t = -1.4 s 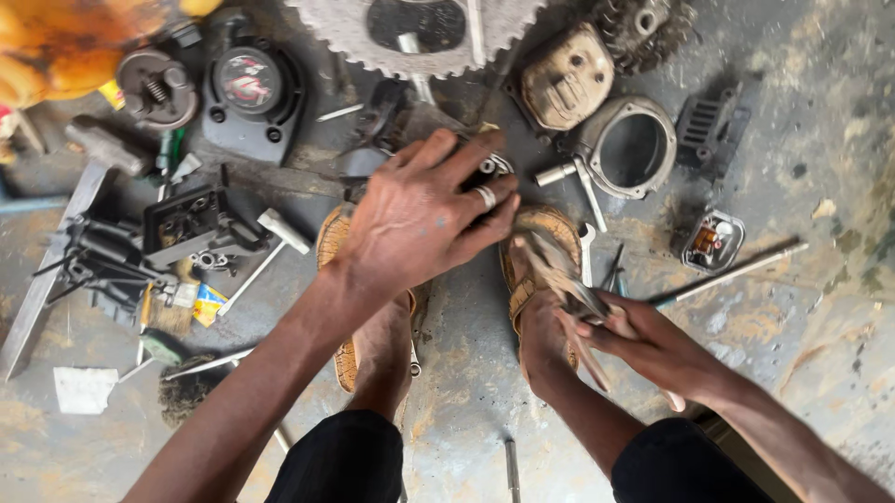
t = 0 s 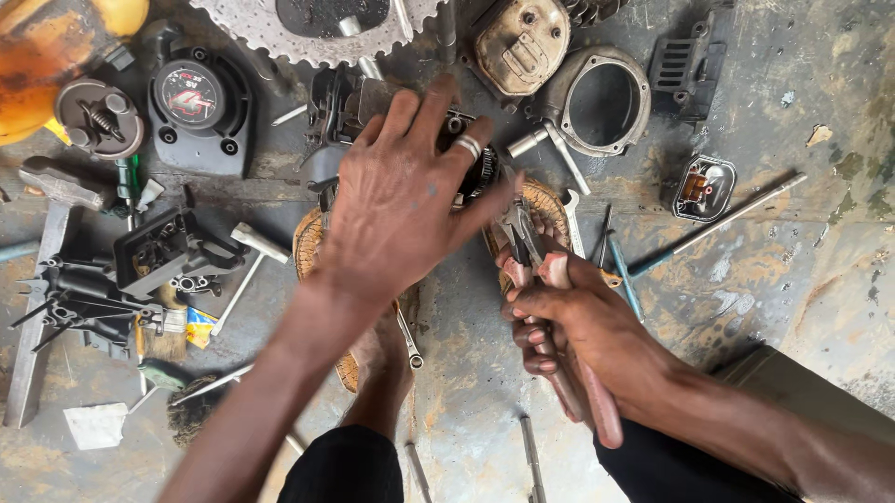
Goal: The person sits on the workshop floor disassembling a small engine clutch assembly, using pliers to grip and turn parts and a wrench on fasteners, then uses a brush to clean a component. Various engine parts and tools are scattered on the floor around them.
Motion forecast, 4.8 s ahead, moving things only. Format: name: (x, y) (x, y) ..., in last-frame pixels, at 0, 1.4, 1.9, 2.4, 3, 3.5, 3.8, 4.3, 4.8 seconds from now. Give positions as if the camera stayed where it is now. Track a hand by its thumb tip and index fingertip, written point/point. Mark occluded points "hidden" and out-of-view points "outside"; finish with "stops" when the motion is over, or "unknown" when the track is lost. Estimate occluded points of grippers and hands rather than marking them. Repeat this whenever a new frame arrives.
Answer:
pliers with worn red handles: (543, 286) (661, 211) (539, 208) (524, 203) (526, 202) (525, 208) (526, 210) (523, 208) (528, 198)
small engine block with black gear: (427, 147) (440, 130) (448, 121) (443, 124) (437, 122) stops
left hand: (508, 189)/(487, 117) (455, 191)/(466, 62) (463, 193)/(477, 62) (457, 182)/(472, 66) (467, 187)/(481, 52) (462, 183)/(470, 62) (464, 182)/(472, 58) (450, 182)/(465, 72) (448, 189)/(465, 71)
right hand: (514, 299)/(516, 283) (625, 225)/(630, 197) (520, 238)/(508, 209) (499, 236)/(515, 178) (499, 235)/(499, 200) (505, 239)/(518, 177) (501, 244)/(503, 194) (496, 246)/(502, 207) (507, 241)/(508, 197)

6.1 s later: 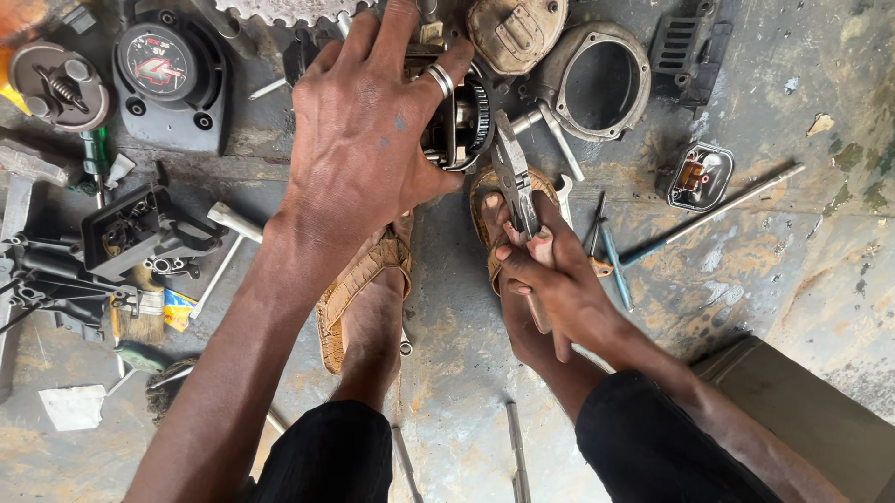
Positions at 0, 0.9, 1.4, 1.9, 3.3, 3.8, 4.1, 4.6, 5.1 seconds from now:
pliers with worn red handles: (524, 217) (528, 211) (597, 202) (523, 223) (543, 210) (543, 208) (587, 171) (576, 200) (563, 249)
small engine block with black gear: (424, 108) (425, 110) (420, 105) (422, 108) (421, 107) (419, 106) (417, 107) (425, 134) (415, 151)
left hand: (444, 177)/(461, 47) (443, 171)/(460, 48) (441, 175)/(454, 51) (437, 175)/(457, 49) (435, 175)/(453, 55) (439, 177)/(458, 53) (435, 175)/(453, 55) (435, 199)/(471, 95) (416, 205)/(470, 143)
right hand: (501, 253)/(504, 201) (505, 246)/(514, 192) (558, 241)/(563, 212) (515, 260)/(500, 225) (529, 249)/(528, 203) (534, 252)/(539, 223) (580, 217)/(582, 158) (590, 238)/(576, 184) (576, 278)/(556, 244)

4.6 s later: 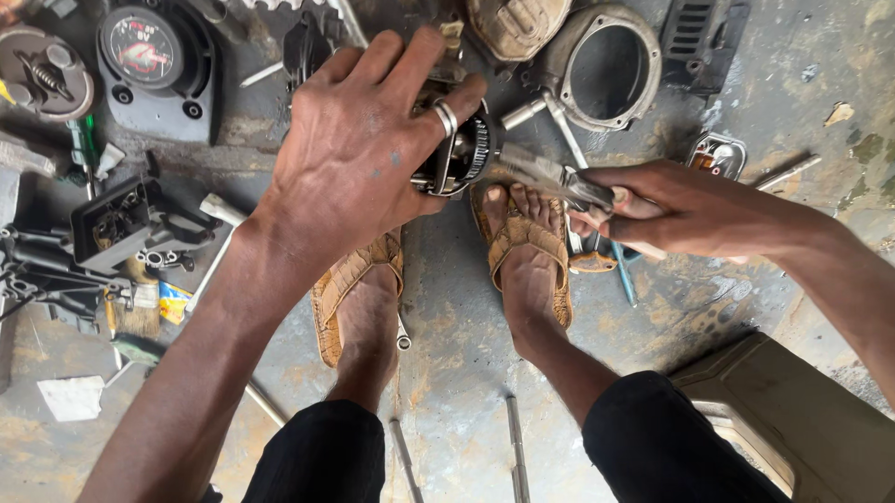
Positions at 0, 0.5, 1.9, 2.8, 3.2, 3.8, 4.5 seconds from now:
pliers with worn red handles: (585, 193) (570, 244) (537, 249) (534, 235) (534, 240) (568, 260) (571, 253)
small engine block with black gear: (427, 123) (415, 142) (414, 150) (413, 150) (413, 154) (414, 155) (417, 141)
left hand: (437, 192)/(475, 81) (417, 198)/(474, 133) (424, 194)/(483, 134) (415, 216)/(482, 134) (413, 214)/(484, 139) (422, 210)/(473, 146) (421, 199)/(476, 116)
right hand: (598, 233)/(585, 176) (583, 275)/(563, 239) (539, 273)/(514, 225) (556, 269)/(544, 225) (551, 262)/(542, 231) (564, 295)/(556, 278) (568, 281)/(565, 278)

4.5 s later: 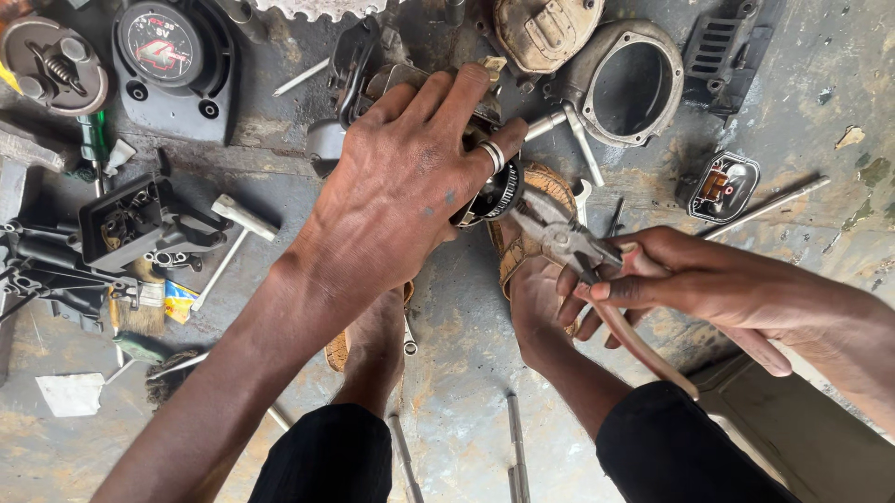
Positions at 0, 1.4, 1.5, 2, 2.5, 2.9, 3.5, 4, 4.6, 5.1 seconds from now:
pliers with worn red handles: (594, 265) (555, 223) (549, 214) (561, 218) (560, 223) (640, 183) (582, 230) (575, 220) (571, 232) (567, 226)
small engine block with black gear: (447, 147) (452, 111) (451, 108) (452, 107) (450, 117) stops
left hand: (447, 206)/(512, 124) (466, 163)/(498, 31) (466, 164)/(494, 34) (466, 167)/(499, 35) (459, 181)/(502, 41) (461, 189)/(495, 46) (456, 176)/(495, 47) (456, 178)/(497, 45) (456, 167)/(502, 35) (466, 183)/(502, 42)
right hand: (592, 295)/(585, 290) (532, 263)/(533, 218) (527, 249)/(525, 213) (541, 259)/(537, 225) (540, 257)/(534, 233) (598, 212)/(599, 200) (569, 263)/(545, 241) (557, 247)/(544, 227) (554, 267)/(542, 241) (537, 258)/(537, 242)

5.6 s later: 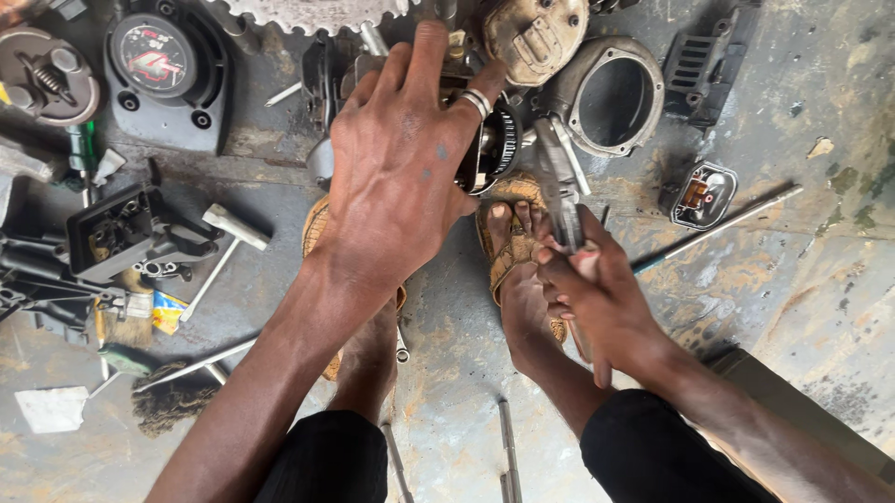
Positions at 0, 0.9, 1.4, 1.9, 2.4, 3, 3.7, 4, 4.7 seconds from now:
pliers with worn red handles: (566, 224) (566, 270) (584, 228) (560, 239) (553, 240) (534, 235) (517, 224) (573, 198) (541, 228)
left hand: (461, 200)/(492, 63) (454, 200)/(493, 64) (461, 206)/(494, 64) (458, 197)/(492, 65) (461, 201)/(493, 65) (461, 203)/(485, 68) (463, 205)/(484, 67) (458, 201)/(480, 67) (457, 197)/(473, 59)
right hand: (543, 263)/(542, 239) (548, 333)/(533, 263) (566, 259)/(553, 224) (548, 277)/(532, 247) (539, 278)/(532, 249) (511, 263)/(503, 243) (500, 263)/(496, 241) (536, 245)/(533, 221) (523, 265)/(509, 245)

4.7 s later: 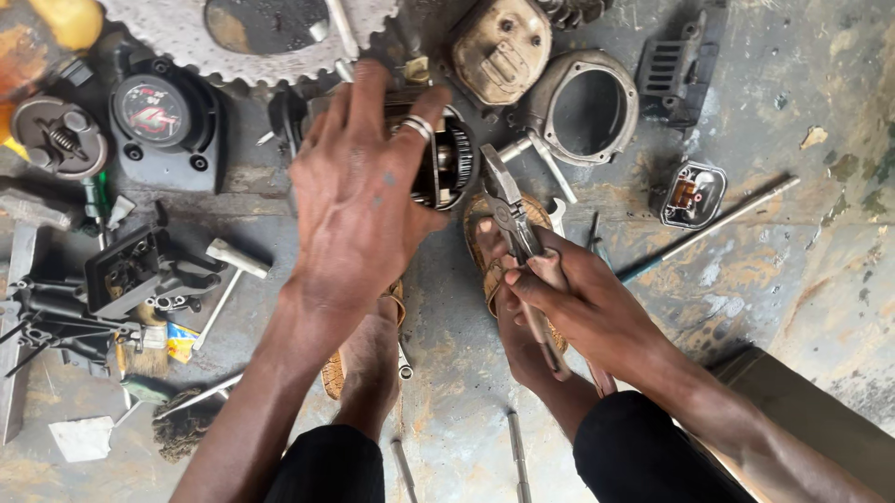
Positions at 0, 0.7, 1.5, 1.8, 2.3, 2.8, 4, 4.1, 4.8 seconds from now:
pliers with worn red handles: (524, 240) (518, 242) (510, 226) (507, 233) (504, 240) (495, 238) (511, 246) (510, 235) (511, 233)
right hand: (510, 278)/(495, 259) (496, 283)/(487, 246) (496, 271)/(486, 242) (502, 284)/(484, 241) (478, 276)/(475, 256) (463, 278)/(470, 252) (490, 280)/(476, 242) (489, 271)/(474, 235) (485, 263)/(477, 237)

